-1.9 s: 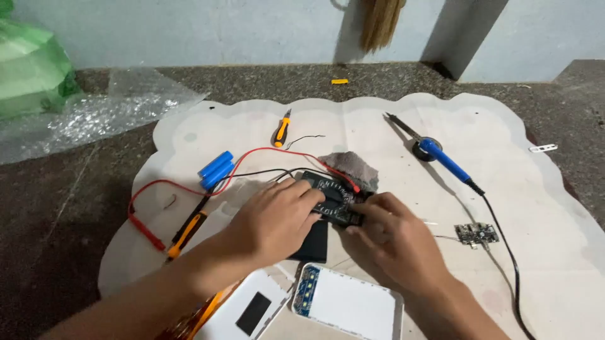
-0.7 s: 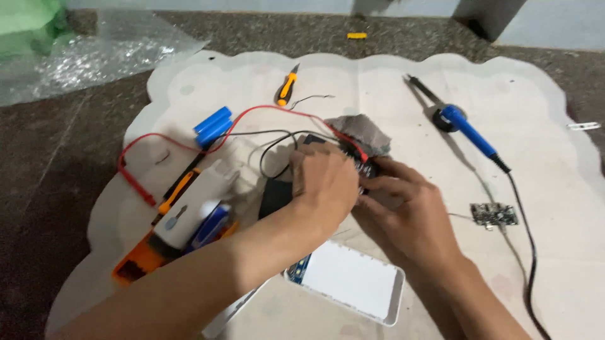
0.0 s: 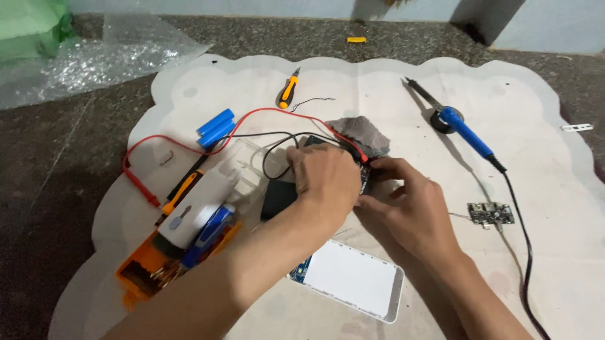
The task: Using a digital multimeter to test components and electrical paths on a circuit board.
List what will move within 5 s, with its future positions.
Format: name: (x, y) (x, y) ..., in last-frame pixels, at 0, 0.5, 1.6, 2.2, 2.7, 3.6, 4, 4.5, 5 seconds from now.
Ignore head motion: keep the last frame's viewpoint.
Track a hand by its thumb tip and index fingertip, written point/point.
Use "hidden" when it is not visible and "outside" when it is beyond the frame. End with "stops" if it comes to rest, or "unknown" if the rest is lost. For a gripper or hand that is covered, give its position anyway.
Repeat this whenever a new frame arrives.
red multimeter probe: (142, 188) (142, 188) (142, 188) (142, 188) (142, 188) (152, 154) (155, 157) (140, 155) (179, 159)
black multimeter probe: (190, 173) (190, 173) (190, 173) (190, 173) (190, 173) (190, 173) (190, 173) (184, 164) (231, 162)
left hand: (350, 181)/(329, 172) (345, 169)/(331, 168) (328, 159)/(339, 165) (348, 158)/(334, 153) (205, 124)/(194, 130) (184, 179)/(178, 184) (174, 194)/(177, 186) (166, 178)/(154, 165) (224, 205)/(199, 180)
right hand: (356, 201)/(369, 169) (352, 201)/(368, 166) (352, 203)/(369, 165) (351, 202)/(368, 167) (364, 198)/(370, 166) (364, 198)/(367, 170) (363, 199)/(366, 172) (369, 180)/(370, 170) (349, 200)/(342, 198)

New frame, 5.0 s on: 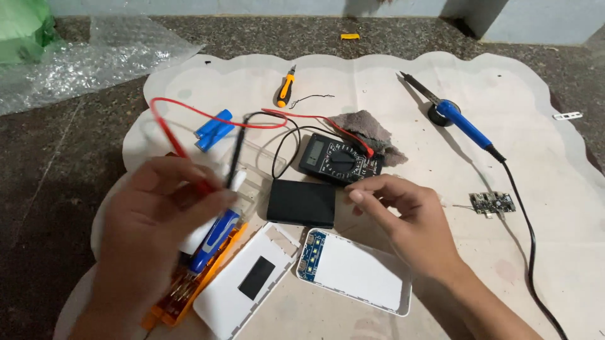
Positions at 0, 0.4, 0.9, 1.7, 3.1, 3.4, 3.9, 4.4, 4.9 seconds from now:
red multimeter probe: (185, 161) (231, 180) (229, 182) (253, 186) (281, 198) (288, 201) (287, 202) (272, 191) (258, 193)
black multimeter probe: (234, 162) (271, 176) (262, 180) (266, 179) (288, 201) (294, 205) (294, 205) (279, 194) (256, 188)
white casing with blue circuit board: (354, 271) (355, 272) (348, 279) (359, 262) (390, 269) (390, 272) (424, 276) hidden hidden
black rectangular power bank: (302, 204) (302, 204) (302, 204) (302, 204) (302, 204) (302, 204) (302, 204) (334, 230) (333, 229)
left hand: (230, 207)/(203, 183) (279, 224)/(260, 209) (276, 217)/(266, 208) (280, 221)/(276, 216) (300, 235)/(302, 228) (304, 238)/(307, 232) (304, 238)/(308, 230) (294, 227)/(295, 217) (275, 232)/(290, 217)
right hand: (354, 196)/(347, 194) (337, 231)/(335, 230) (342, 248)/(334, 242) (362, 228)/(351, 228) (379, 230)/(367, 236) (378, 232)/(365, 241) (420, 234)/(388, 224) (335, 260)/(327, 208) (339, 256)/(322, 206)

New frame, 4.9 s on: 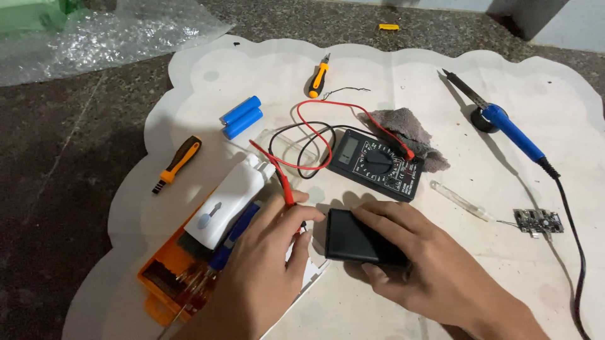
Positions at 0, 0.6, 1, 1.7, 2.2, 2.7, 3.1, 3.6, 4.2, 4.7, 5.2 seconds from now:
red multimeter probe: (287, 191) (259, 219) stops
black rectangular power bank: (366, 237) (364, 245) (362, 245) (347, 232) (350, 232) (348, 233) (345, 229) (342, 237) (348, 237) (345, 236) (343, 235)
left hand: (302, 234)/(320, 220) (355, 286)/(340, 209) (358, 291)/(340, 219) (323, 253)/(359, 234) (340, 252)/(354, 232) (331, 249)/(352, 232) (334, 246)/(356, 228) (330, 256)/(356, 231) (333, 248)/(362, 230) (341, 254)/(359, 232) (343, 261)/(364, 238)
right hand: (368, 266)/(354, 211) (373, 275)/(352, 213) (368, 276)/(342, 215) (353, 284)/(352, 209) (345, 280)/(358, 216) (339, 279)/(356, 203) (342, 278)/(355, 205) (338, 280)/(357, 209) (362, 263)/(361, 213) (362, 265)/(363, 225) (366, 267)/(365, 229)

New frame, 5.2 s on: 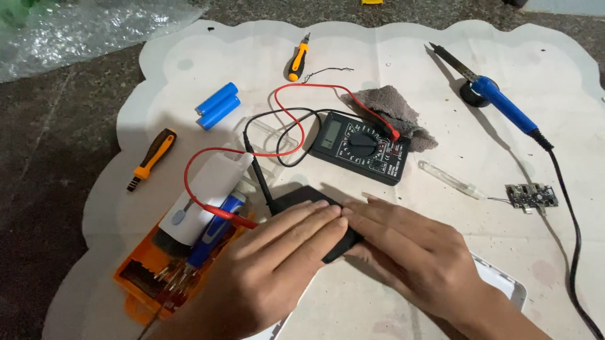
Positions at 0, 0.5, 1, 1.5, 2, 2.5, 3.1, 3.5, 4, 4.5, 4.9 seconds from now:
black digital multimeter: (361, 147) (361, 147) (361, 147) (361, 147) (361, 147) (361, 147) (358, 147) (358, 160) (364, 169) (352, 200) (357, 195)
red multimeter probe: (230, 216) (230, 216) (230, 216) (230, 216) (230, 216) (230, 216) (227, 197) (235, 204) (260, 235) (221, 223) (306, 286)
black multimeter probe: (262, 181) (262, 181) (262, 181) (262, 181) (262, 181) (262, 181) (256, 177) (258, 172) (281, 179) (272, 169) (364, 238)
white casing with blue circuit board: (492, 281) (492, 281) (492, 281) (492, 281) (453, 282) (376, 252) (396, 283) stops
black rectangular power bank: (320, 223) (325, 231) (261, 97) (254, 68) (243, 78) (238, 78) stops
left hand: (321, 250)/(344, 224) (307, 221)/(328, 201) (265, 107)/(256, 92) (231, 76)/(236, 67) (256, 94)/(240, 64) (284, 218)/(270, 207) (287, 221)/(274, 210) (289, 223)/(279, 204) (314, 234)/(307, 215) (301, 229)/(292, 226) (367, 297)/(368, 286)
right hand: (349, 254)/(346, 215) (354, 254)/(351, 213) (392, 199)/(386, 178) (407, 182)/(400, 179) (425, 240)/(420, 245) (371, 209)/(368, 202) (370, 194)/(375, 154) (382, 207)/(378, 185) (372, 216)/(399, 174) (374, 243)/(380, 184) (353, 262)/(335, 237)

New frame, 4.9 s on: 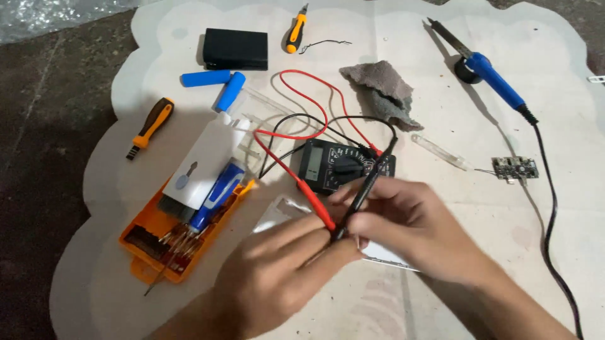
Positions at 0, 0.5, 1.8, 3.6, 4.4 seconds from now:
red multimeter probe: (317, 205) (336, 186) (245, 152) (174, 154) (217, 144)
black multimeter probe: (360, 196) (382, 181) (514, 103) hidden hidden
left hand: (361, 246)/(362, 238) (354, 231)/(364, 220) (243, 167)/(212, 146) (170, 143)/(166, 136) (231, 151)/(197, 142)
right hand: (348, 222)/(331, 202) (360, 196)/(345, 202) (511, 106)/(527, 90) outside outside

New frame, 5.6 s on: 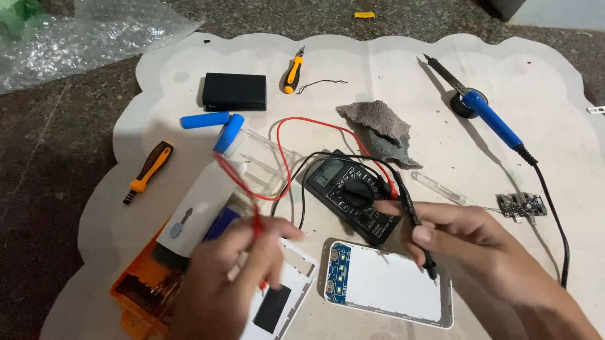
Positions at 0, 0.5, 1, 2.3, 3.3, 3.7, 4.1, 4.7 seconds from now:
red multimeter probe: (259, 241) (300, 258) (284, 257) (241, 218) (275, 238) (284, 242) (268, 238) (259, 241)
black multimeter probe: (417, 231) (347, 244) (331, 231) (273, 220) (385, 224) (394, 233) (413, 223) (392, 321)
left hand: (275, 233)/(302, 255) (324, 278)/(356, 261) (295, 264)/(323, 221) (245, 211)/(277, 198) (284, 236)/(307, 231) (293, 236)/(313, 236) (272, 219)/(296, 237) (260, 214)/(296, 229)
right hand: (414, 229)/(378, 202) (362, 271)/(360, 251) (365, 273)/(357, 230) (353, 237)/(342, 158) (383, 236)/(370, 212) (383, 243)/(389, 230) (409, 227)/(404, 204) (414, 247)/(408, 258)

